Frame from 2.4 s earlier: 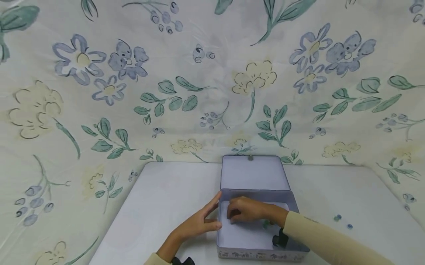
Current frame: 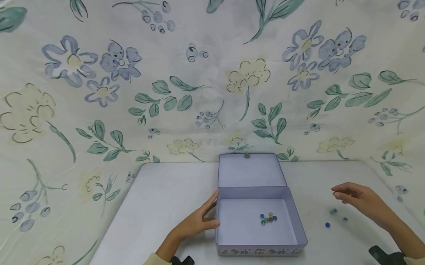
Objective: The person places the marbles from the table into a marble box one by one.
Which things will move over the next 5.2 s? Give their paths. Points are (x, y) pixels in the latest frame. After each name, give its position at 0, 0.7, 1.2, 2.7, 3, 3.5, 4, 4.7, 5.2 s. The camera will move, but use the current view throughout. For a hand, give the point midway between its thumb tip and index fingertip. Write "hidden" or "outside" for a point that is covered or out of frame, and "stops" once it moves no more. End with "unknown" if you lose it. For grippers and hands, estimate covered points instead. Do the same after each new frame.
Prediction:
dark blue glass marble: (327, 225) (327, 225) (327, 225) (326, 222) (326, 221) (324, 208) (306, 193) (271, 184) (248, 181)
right hand: (318, 191) (315, 212) (312, 222) (310, 221) (311, 220) (310, 207) (292, 194) (257, 184) (235, 181)

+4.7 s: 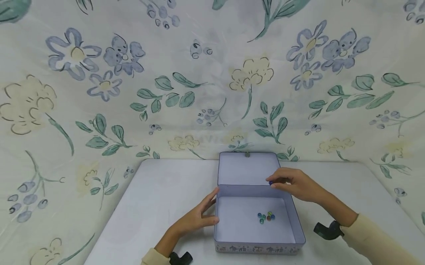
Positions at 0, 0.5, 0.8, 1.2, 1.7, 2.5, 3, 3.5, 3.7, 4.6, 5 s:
dark blue glass marble: (271, 183) (248, 179) (240, 182) (236, 185) (233, 192) (232, 206) (233, 211) stops
right hand: (258, 183) (235, 179) (228, 183) (224, 186) (221, 192) (220, 206) (221, 209) (221, 213) stops

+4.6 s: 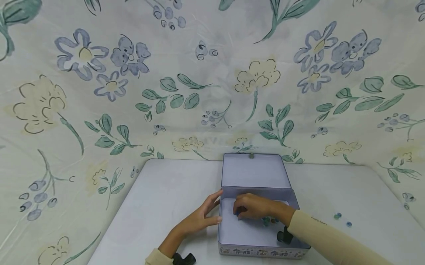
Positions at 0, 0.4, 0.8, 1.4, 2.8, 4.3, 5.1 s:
right hand: (225, 215) (224, 216) (224, 206) (263, 193) (336, 208) (330, 219) (331, 221)

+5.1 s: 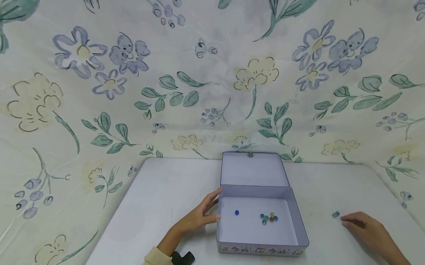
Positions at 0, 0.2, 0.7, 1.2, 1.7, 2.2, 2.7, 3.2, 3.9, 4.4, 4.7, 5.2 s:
blue glass marble: (345, 221) (345, 220) (345, 218) (343, 214) (329, 205) (312, 195) (297, 190) (285, 186) (261, 183) (249, 184) (243, 186) (236, 191)
right hand: (329, 220) (329, 219) (328, 213) (326, 210) (314, 203) (299, 194) (283, 188) (273, 185) (250, 183) (237, 185) (232, 187) (225, 191)

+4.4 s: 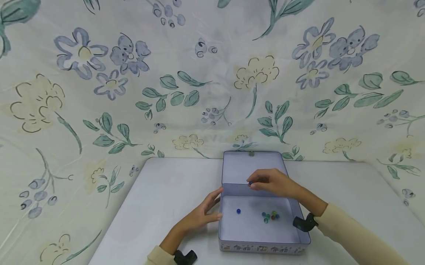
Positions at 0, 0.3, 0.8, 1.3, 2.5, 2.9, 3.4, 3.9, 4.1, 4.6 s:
blue glass marble: (250, 183) (244, 185) (237, 190) (235, 197) (238, 204) (238, 207) stops
right hand: (238, 184) (233, 186) (226, 190) (224, 196) (226, 205) (226, 206) stops

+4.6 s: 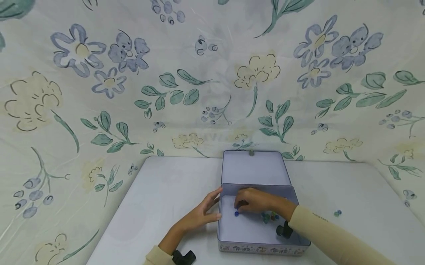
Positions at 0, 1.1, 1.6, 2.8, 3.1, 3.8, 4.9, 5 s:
blue glass marble: (238, 208) (267, 219) stops
right hand: (226, 208) (223, 202) (247, 187) (322, 188) (326, 196) (323, 208) stops

